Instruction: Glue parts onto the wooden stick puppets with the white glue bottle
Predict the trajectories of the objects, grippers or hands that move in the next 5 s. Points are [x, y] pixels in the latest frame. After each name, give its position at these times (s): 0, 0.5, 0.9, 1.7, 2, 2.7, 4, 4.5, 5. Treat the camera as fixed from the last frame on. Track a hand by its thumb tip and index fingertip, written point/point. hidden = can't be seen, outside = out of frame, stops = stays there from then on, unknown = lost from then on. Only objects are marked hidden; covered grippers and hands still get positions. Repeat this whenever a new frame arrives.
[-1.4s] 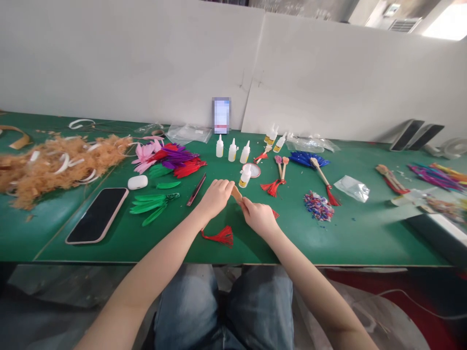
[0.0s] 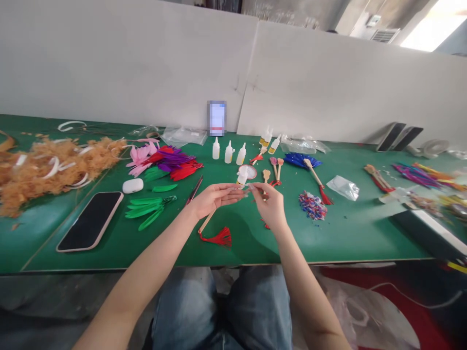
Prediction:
left hand: [233, 191]/[241, 187] [237, 193]/[239, 184] [239, 193]/[240, 179] [235, 192]/[243, 181] [239, 194]/[247, 185] [240, 193]/[248, 187] [219, 171]/[226, 180] [228, 202]/[213, 203] [227, 203]/[212, 203]
right hand: [254, 187]/[249, 187] [245, 195]/[241, 192] [245, 196]/[237, 193] [245, 197]/[238, 193] [245, 197]/[237, 193] [245, 198]/[237, 192] [312, 199]/[312, 210] [302, 195]/[300, 202] [235, 190]/[238, 203]

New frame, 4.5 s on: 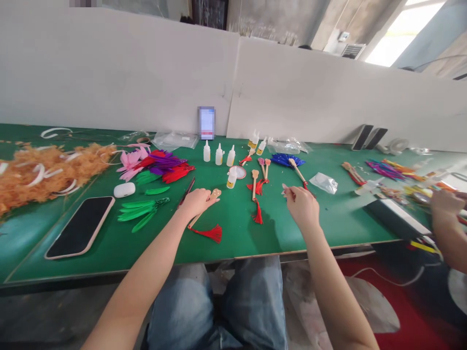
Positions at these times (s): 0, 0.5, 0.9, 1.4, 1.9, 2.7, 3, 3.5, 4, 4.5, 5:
wooden stick with red tassel: [201, 213] [201, 209] [195, 198] [217, 211] [220, 214] [219, 214] stops
left hand: [220, 201]/[206, 203] [218, 202]/[204, 203] [213, 185]/[203, 198] [234, 211]/[229, 214] [236, 215]/[231, 219] [236, 215]/[230, 220] [236, 215]/[229, 219] [233, 210]/[229, 216] [234, 212]/[230, 218] [233, 210]/[231, 215] [233, 210]/[233, 215]
right hand: [286, 190]/[285, 197] [225, 189]/[229, 201] [233, 185]/[230, 195] [228, 192]/[227, 188] [226, 196]/[229, 193] [232, 188]/[231, 195] [231, 190]/[230, 196] [228, 194]/[231, 188] [235, 187]/[235, 191] [231, 192]/[234, 188] [232, 191]/[234, 188]

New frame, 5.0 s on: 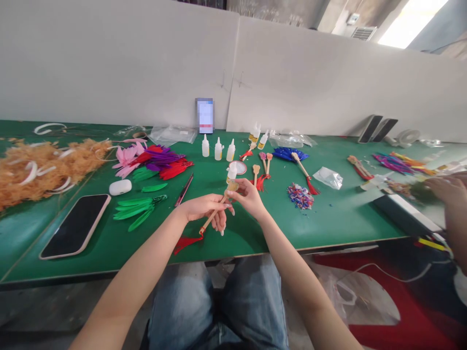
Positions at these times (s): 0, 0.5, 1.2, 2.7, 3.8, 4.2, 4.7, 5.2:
right hand: [231, 188]/[233, 185] [237, 181]/[233, 186] [239, 181]/[234, 186] [237, 182]/[238, 189] [228, 189]/[236, 189] [231, 186]/[238, 190] [227, 190]/[236, 189] [236, 182]/[239, 191]

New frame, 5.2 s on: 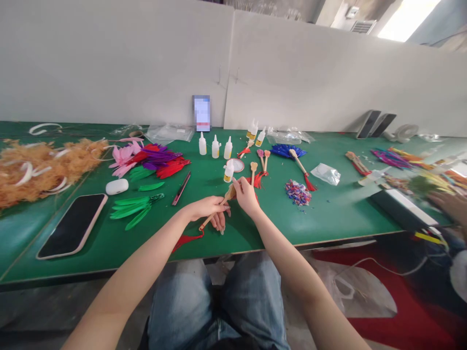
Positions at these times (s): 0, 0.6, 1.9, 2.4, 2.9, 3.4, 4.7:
wooden stick with red tassel: [216, 211] [219, 213] [221, 219] [218, 217] [218, 217] [219, 216] [216, 218]
right hand: [233, 179]/[236, 188] [231, 180]/[235, 189] [221, 187]/[227, 192] [227, 181]/[226, 191] [224, 186]/[227, 190] [223, 184]/[225, 190] [225, 183]/[220, 188]

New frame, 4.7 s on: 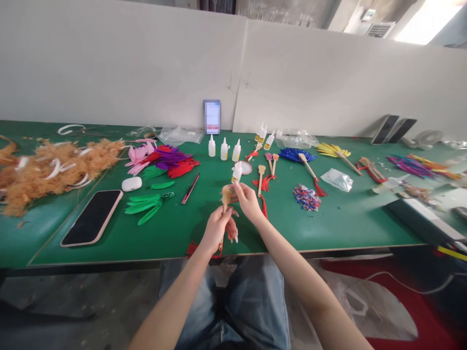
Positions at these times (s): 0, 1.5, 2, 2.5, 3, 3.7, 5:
right hand: [233, 184]/[228, 189] [231, 187]/[234, 198] [234, 187]/[238, 199] [235, 188]/[237, 199] [235, 186]/[236, 194] stops

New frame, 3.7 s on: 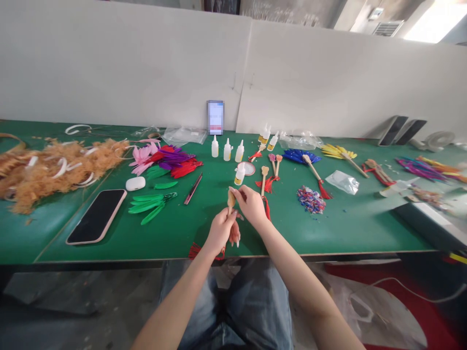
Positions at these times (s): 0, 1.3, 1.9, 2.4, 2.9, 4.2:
right hand: [232, 189]/[239, 199] [237, 189]/[236, 196] [240, 185]/[241, 196] [243, 185]/[242, 186] [246, 182]/[244, 183] [255, 177]/[252, 188]

